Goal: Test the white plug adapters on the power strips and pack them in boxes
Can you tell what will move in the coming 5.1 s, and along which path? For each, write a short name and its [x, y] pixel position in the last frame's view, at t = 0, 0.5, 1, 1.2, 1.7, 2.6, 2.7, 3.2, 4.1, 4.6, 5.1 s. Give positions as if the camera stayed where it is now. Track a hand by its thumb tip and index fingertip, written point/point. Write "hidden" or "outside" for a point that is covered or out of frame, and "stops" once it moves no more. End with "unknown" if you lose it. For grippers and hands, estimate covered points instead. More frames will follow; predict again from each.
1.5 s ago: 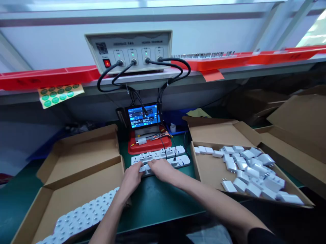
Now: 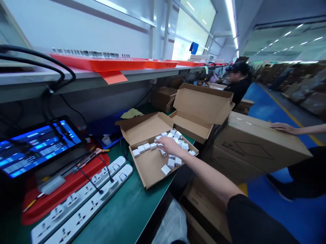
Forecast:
white plug adapter: [136, 153] [136, 151] [132, 170] [106, 219] outside [65, 238] stops
white plug adapter: [159, 143] [159, 141] [157, 147] [133, 178] [82, 216] [79, 225] stops
thin black test cable: [84, 175] [84, 175] [84, 175] [84, 175] [84, 175] [84, 175] [84, 175] [61, 177] [40, 199] [42, 194] [49, 192]
thin black test cable: [103, 161] [103, 161] [103, 161] [103, 161] [103, 161] [103, 161] [103, 161] [93, 157] [76, 175] [77, 175] [76, 177]
right hand: [158, 147]/[155, 144] [163, 141]/[160, 139] [156, 149]/[153, 148] [133, 182]/[130, 175] [85, 221]/[79, 221] [110, 184]/[116, 183] [116, 179]/[122, 179] [104, 190]/[107, 190] [74, 225]/[78, 222] [76, 223]/[80, 221] [75, 222]/[77, 218]

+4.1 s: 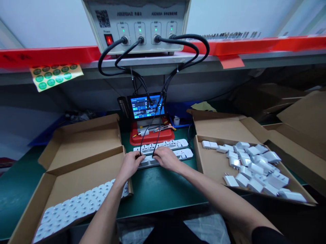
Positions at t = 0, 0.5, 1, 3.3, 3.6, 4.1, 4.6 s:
white plug adapter: hidden hidden hidden hidden hidden [192, 167] [166, 153]
white plug adapter: hidden hidden hidden hidden [281, 164] [207, 169] [181, 152]
left hand: [145, 156]/[143, 160] [145, 155]/[143, 159] [146, 157]/[145, 160] [199, 169]/[197, 165] [226, 177]/[220, 162] [190, 163]/[189, 161] [169, 155]/[171, 152]
right hand: [154, 157]/[155, 158] [155, 157]/[156, 158] [155, 156]/[156, 155] [275, 180]/[276, 169] [268, 170]/[270, 152] [204, 176]/[195, 162] [179, 154]/[179, 149]

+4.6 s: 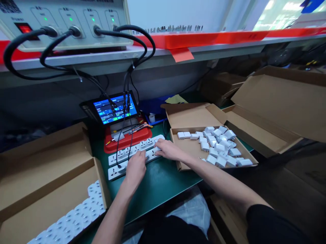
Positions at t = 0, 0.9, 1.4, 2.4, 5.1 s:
thin black test cable: [119, 141] [119, 141] [118, 140] [137, 130] [138, 135]
thin black test cable: [132, 136] [132, 136] [141, 128] [147, 129] [150, 133]
left hand: [145, 157]/[147, 153] [116, 166]/[112, 164] [118, 166]/[120, 168] [147, 153]/[147, 156] unknown
right hand: [155, 153]/[155, 148] [136, 164]/[134, 157] [141, 151]/[142, 151] [155, 150]/[157, 152] [218, 141]/[214, 132]

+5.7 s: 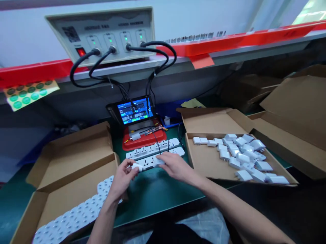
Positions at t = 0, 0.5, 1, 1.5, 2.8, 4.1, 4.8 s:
white plug adapter: [159, 158] [159, 158] [159, 158] [159, 158] hidden [106, 175] hidden
white plug adapter: [167, 156] [167, 156] [167, 156] [167, 156] hidden [112, 175] hidden
white plug adapter: [158, 161] [141, 163] hidden hidden [144, 163] stops
thin black test cable: [154, 134] [154, 134] [154, 134] [142, 130] [138, 138] stops
thin black test cable: [166, 134] [166, 134] [166, 134] [159, 128] [148, 134] stops
left hand: [139, 166]/[137, 164] [135, 166]/[137, 161] [149, 160]/[149, 155] [147, 155]/[149, 157] [135, 163]/[134, 164] [111, 173]/[106, 168] unknown
right hand: [160, 164]/[157, 158] [149, 163]/[145, 162] [170, 152]/[173, 154] [160, 155]/[160, 156] [144, 161]/[145, 160] [154, 168]/[151, 163] [223, 140]/[220, 138]

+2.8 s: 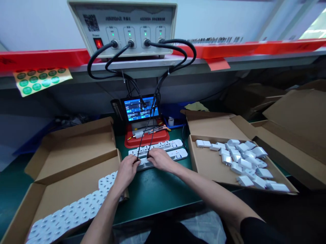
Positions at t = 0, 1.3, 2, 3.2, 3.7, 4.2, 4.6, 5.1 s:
white plug adapter: hidden hidden hidden [172, 153] [163, 155] [164, 156] stops
white plug adapter: hidden hidden [243, 139] [218, 141] [182, 151] [177, 155] stops
thin black test cable: [143, 136] [143, 135] [143, 135] [143, 135] [143, 135] [143, 135] [143, 134] [154, 133]
thin black test cable: [153, 132] [153, 134] [153, 134] [153, 134] [153, 134] [153, 134] [156, 132] [169, 129]
left hand: [139, 160]/[139, 162] [117, 169]/[112, 163] unknown
right hand: [149, 159]/[150, 159] [162, 167]/[159, 161] [227, 144]/[225, 142] [190, 150]/[186, 145] [177, 155]/[173, 154] [163, 159]/[161, 153] [150, 155]/[151, 155] [175, 151]/[177, 153]

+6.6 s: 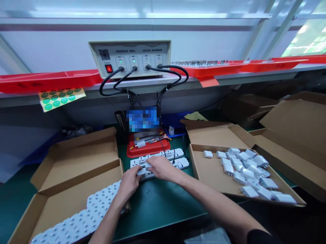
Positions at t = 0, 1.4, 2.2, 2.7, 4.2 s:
white plug adapter: [208, 155] [208, 155] [193, 163] [136, 173] hidden
white plug adapter: hidden [233, 148] [218, 154] [155, 168] hidden
thin black test cable: [161, 141] [161, 141] [161, 141] [161, 141] [147, 140]
thin black test cable: [172, 142] [172, 142] [172, 142] [172, 142] [165, 138]
left hand: [140, 173]/[143, 169] [197, 165]/[200, 158] [196, 158]/[194, 158] [139, 174]/[138, 169] [151, 162]/[151, 166]
right hand: [149, 169]/[147, 165] [238, 144]/[234, 145] [218, 157]/[216, 149] [160, 171]/[155, 170] [164, 163]/[164, 165]

